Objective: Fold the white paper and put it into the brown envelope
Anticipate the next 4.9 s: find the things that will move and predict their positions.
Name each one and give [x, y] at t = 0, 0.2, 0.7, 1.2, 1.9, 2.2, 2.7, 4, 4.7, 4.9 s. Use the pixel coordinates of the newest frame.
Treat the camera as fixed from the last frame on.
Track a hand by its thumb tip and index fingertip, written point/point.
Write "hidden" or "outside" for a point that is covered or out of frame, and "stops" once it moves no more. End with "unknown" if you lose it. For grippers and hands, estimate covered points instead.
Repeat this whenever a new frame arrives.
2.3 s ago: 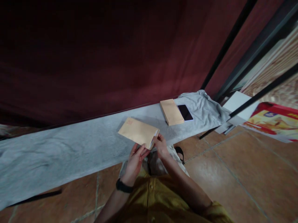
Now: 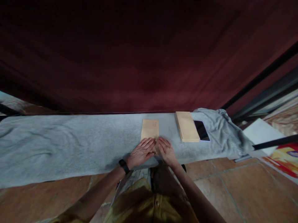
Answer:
brown envelope: [150, 135] [150, 135] [150, 135] [150, 135] [151, 136] [152, 134] [159, 136] [154, 138] [156, 136] [158, 137]
left hand: [154, 154]/[157, 143] [155, 156]/[157, 144] [153, 153]/[156, 146] [151, 150]/[155, 145] [144, 150]/[140, 138] [149, 145]/[146, 138] [155, 149]/[151, 138] [159, 133]/[161, 127] [148, 153]/[148, 148] unknown
right hand: [159, 146]/[155, 141] [154, 136]/[153, 129] [155, 141]/[154, 133] [153, 162]/[151, 152] [150, 160]/[151, 151] [153, 153]/[151, 148] [161, 150]/[159, 155] [154, 160]/[156, 147] stops

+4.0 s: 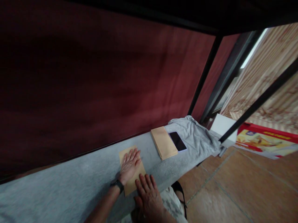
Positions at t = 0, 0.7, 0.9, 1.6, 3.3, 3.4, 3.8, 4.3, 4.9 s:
brown envelope: [132, 170] [133, 167] [133, 168] [146, 143] [164, 141] stops
smartphone in a lilac case: [177, 141] [177, 141] [177, 141] [177, 141] hidden [182, 140] [177, 162] [160, 183] [155, 200]
left hand: [138, 161]/[140, 153] [128, 194]/[128, 186] unknown
right hand: [136, 200]/[136, 181] [137, 198]/[136, 181] [136, 198]/[136, 180] [173, 168]/[171, 155] unknown

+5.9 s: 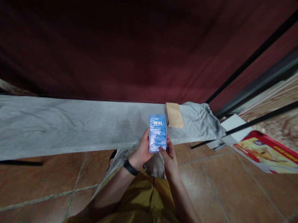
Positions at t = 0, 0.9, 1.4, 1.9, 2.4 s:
smartphone in a lilac case: [157, 134] [157, 135] [158, 132] [158, 124] [150, 131]
left hand: [151, 129]/[162, 131] [150, 129]/[162, 132] [151, 126]/[162, 128] [151, 117]/[163, 118] [143, 124]/[157, 126]
right hand: [161, 147]/[165, 139] [159, 146]/[163, 139] [199, 151]/[196, 143] unknown

